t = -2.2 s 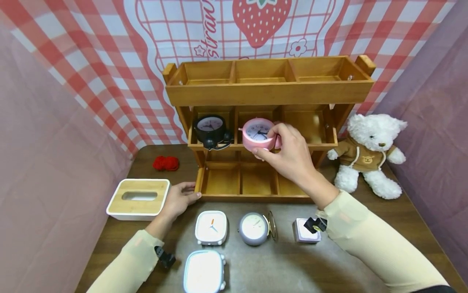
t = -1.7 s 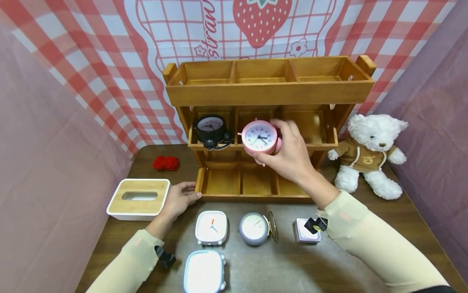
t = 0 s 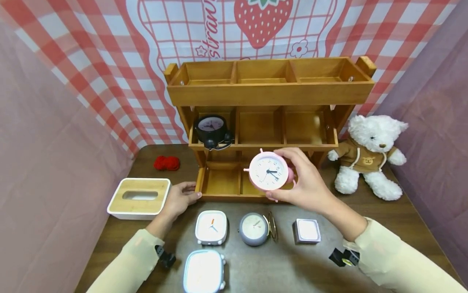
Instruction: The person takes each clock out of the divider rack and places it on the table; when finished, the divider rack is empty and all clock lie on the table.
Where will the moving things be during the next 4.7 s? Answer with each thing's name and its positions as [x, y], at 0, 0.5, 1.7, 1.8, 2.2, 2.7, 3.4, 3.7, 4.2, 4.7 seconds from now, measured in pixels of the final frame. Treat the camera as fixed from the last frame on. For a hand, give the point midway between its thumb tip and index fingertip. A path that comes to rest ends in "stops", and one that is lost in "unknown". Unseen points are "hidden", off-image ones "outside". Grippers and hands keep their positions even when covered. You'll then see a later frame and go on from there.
pink twin-bell alarm clock: [269, 172] [268, 225] [252, 273] stops
right hand: [269, 174] [267, 226] [254, 272] [254, 273] [255, 272] [255, 267] [236, 176] [226, 152] [214, 140] [210, 139]

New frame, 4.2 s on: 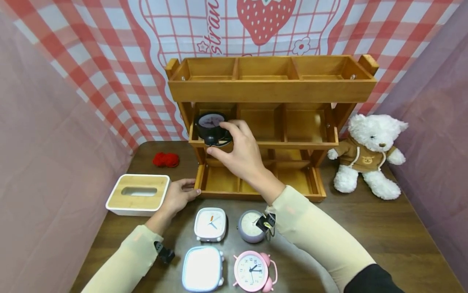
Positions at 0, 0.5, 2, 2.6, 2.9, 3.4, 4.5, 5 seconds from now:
black twin-bell alarm clock: [212, 127] [211, 128] [207, 135] [207, 136] [214, 140] [251, 162] [308, 232] [311, 264]
right hand: [215, 137] [210, 136] [209, 142] [210, 138] [219, 141] [255, 164] [312, 235] [316, 265]

